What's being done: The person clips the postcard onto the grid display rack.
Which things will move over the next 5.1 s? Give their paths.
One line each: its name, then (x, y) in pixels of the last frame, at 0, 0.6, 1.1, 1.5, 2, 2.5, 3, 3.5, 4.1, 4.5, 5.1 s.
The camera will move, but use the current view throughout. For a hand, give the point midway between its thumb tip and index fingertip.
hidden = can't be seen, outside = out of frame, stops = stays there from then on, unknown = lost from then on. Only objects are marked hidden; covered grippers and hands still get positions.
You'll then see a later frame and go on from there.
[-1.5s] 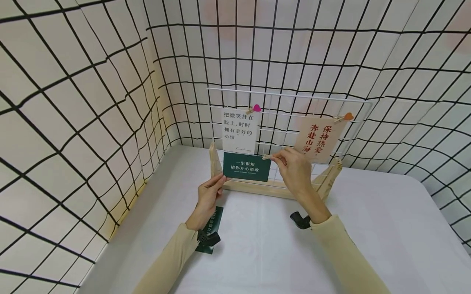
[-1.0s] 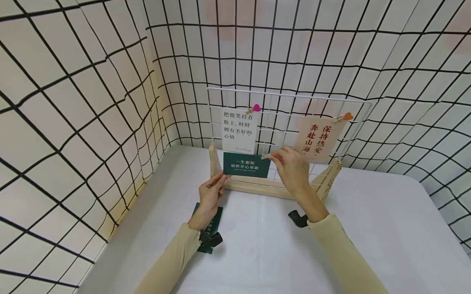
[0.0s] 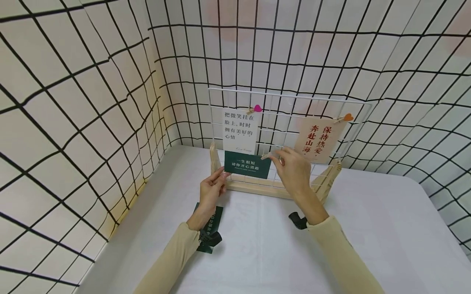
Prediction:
green postcard with longer white text: (211, 228) (211, 228) (211, 228) (211, 228) (208, 231) (225, 232) (243, 229) (247, 231) (248, 232) (250, 235) (255, 238)
small wooden clip with pink heart: hidden hidden hidden (343, 251) (342, 249) (340, 245) (337, 243) (336, 245) (339, 238) (339, 239) (343, 236)
left hand: (228, 170) (223, 177) (203, 202) (203, 209) (203, 211) (215, 214) (226, 218) (230, 221) (230, 218) (230, 219) (230, 224)
right hand: (274, 154) (294, 180) (331, 219) (343, 234) (346, 242) (341, 244) (341, 244) (339, 245) (344, 239) (342, 238) (345, 235)

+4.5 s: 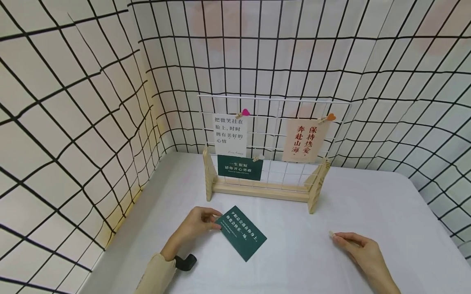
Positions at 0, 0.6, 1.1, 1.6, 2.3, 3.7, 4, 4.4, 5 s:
green postcard with longer white text: (241, 233) (246, 236) (247, 238) (249, 239) (250, 235) (255, 235) (259, 226) (267, 212) (275, 197)
small wooden clip with pink heart: (332, 235) (335, 233) (337, 233) (339, 232) (337, 232) (334, 232) (330, 226) (319, 209) (315, 198)
left hand: (225, 221) (225, 226) (226, 228) (228, 230) (230, 226) (234, 221) (236, 215) (243, 206) (251, 195)
right hand: (335, 235) (337, 231) (339, 234) (344, 227) (344, 230) (341, 231) (336, 225) (325, 209) (322, 199)

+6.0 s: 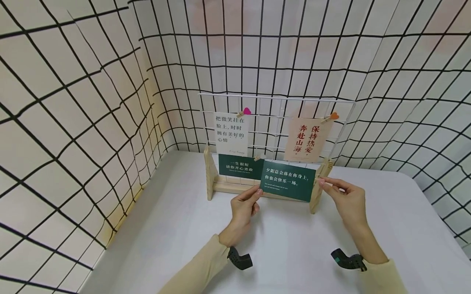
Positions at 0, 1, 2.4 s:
green postcard with longer white text: (288, 180) (295, 176) (293, 172)
small wooden clip with pink heart: (318, 180) (315, 164) (312, 163)
left hand: (264, 187) (273, 184) (272, 178)
right hand: (324, 181) (324, 165) (319, 163)

